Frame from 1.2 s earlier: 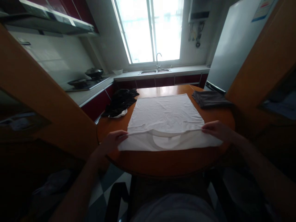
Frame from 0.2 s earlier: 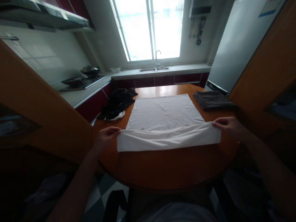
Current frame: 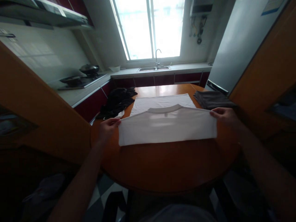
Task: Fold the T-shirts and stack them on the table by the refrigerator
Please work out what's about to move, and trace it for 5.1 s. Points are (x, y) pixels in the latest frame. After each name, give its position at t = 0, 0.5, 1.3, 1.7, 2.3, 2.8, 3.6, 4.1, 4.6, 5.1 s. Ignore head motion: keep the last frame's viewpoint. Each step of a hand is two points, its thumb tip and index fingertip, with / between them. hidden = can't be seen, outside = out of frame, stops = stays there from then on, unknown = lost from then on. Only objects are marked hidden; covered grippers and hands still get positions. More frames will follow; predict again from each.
left hand: (122, 121)/(120, 120) (128, 114)/(126, 115) (130, 116)/(130, 116) (130, 118)/(129, 116) (130, 118)/(130, 116) (125, 136)/(123, 139) (146, 120)/(149, 119) (161, 120)/(159, 114) (160, 119)/(159, 114) (145, 117)/(143, 114)
right hand: (208, 113)/(209, 113) (199, 108)/(199, 109) (197, 113)/(197, 113) (198, 113)/(198, 112) (199, 114)/(199, 112) (207, 128)/(208, 132) (184, 116)/(181, 115) (167, 117)/(169, 112) (174, 115)/(176, 111) (176, 116)/(179, 112)

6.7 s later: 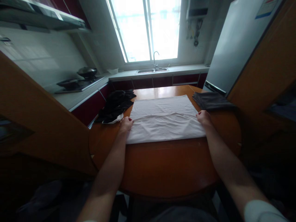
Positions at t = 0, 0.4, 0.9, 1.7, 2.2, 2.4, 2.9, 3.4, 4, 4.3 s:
left hand: (133, 121)/(131, 121) (132, 121)/(130, 121) (156, 121)/(156, 116) (153, 121)/(152, 117) (150, 121)/(149, 116) (160, 124)/(160, 118) (163, 130)/(164, 121) (148, 130)/(148, 122) (129, 143)/(131, 136) (124, 143)/(133, 141)
right hand: (196, 115)/(197, 116) (197, 112)/(197, 112) (176, 116)/(176, 114) (182, 115)/(186, 111) (187, 112)/(187, 110) (171, 120)/(170, 115) (163, 128)/(162, 121) (180, 128)/(177, 120) (198, 131)/(197, 124) (200, 137)/(195, 129)

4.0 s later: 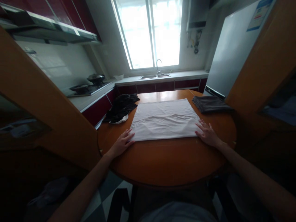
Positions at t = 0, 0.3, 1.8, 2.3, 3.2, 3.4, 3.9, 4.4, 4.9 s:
white T-shirt: (165, 120) (165, 120) (165, 124) (166, 146) (165, 135) stops
left hand: (133, 140)/(135, 134) (129, 140)/(137, 138) (126, 145)/(131, 143) (109, 174)/(116, 173) (133, 123)/(132, 124) (132, 120)/(132, 121) (132, 122)/(131, 120) (165, 132)/(167, 125) (169, 134)/(170, 126)
right hand: (196, 131)/(195, 124) (198, 136)/(193, 128) (210, 139)/(202, 137) (231, 162)/(231, 167) (194, 119)/(196, 120) (193, 115)/(195, 117) (193, 117)/(195, 117) (170, 127)/(170, 122) (169, 130)/(168, 125)

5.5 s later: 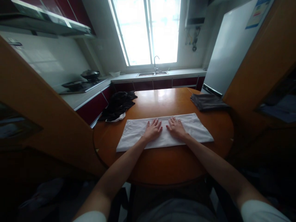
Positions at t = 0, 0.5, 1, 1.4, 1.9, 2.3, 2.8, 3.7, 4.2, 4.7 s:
left hand: (161, 127)/(161, 122) (161, 127)/(161, 122) (140, 122)/(139, 119) (160, 124)/(159, 118) (164, 130)/(164, 124) (164, 129)/(163, 124) (163, 130)/(163, 124) (155, 135)/(155, 128) (125, 140)/(121, 134) (124, 140)/(122, 138)
right hand: (167, 125)/(169, 120) (170, 123)/(173, 118) (187, 116)/(190, 114) (173, 121)/(175, 114) (174, 121)/(177, 116) (178, 120)/(181, 116) (168, 127)/(169, 121) (184, 132)/(183, 126) (197, 134)/(196, 127) (198, 134)/(197, 128)

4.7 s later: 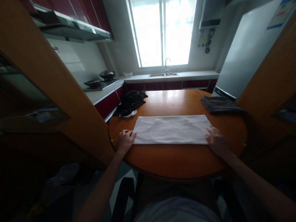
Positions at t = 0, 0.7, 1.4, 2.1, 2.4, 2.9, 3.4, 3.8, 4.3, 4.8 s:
white T-shirt: (172, 129) (179, 129) (184, 128) (194, 127) stops
left hand: (135, 133)/(133, 132) (142, 124)/(142, 120) (157, 113)/(159, 114) (179, 133)/(182, 129) (178, 133)/(182, 130) (179, 134)/(183, 130) (179, 134)/(183, 131) (184, 124)/(186, 121) (189, 122)/(187, 116) unknown
right hand: (207, 135)/(206, 129) (165, 121)/(163, 123) (170, 122)/(167, 120) (206, 119)/(202, 117) (208, 121)/(206, 120) (209, 122)/(208, 120) (198, 115)/(198, 112) (196, 119)/(200, 115) (193, 117)/(195, 112) (203, 115)/(207, 113)

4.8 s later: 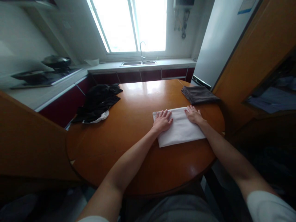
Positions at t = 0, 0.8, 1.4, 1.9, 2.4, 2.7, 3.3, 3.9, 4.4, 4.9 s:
white T-shirt: (179, 126) (179, 126) (179, 126) (179, 126) (179, 126) (179, 126) (181, 125) (194, 103) (206, 84) (215, 82)
right hand: (186, 109)/(189, 106) (182, 121)/(182, 114) (182, 121)/(182, 114) (206, 111)/(205, 110) (179, 110)/(180, 105) (191, 112)/(192, 114) (189, 116)/(187, 115) unknown

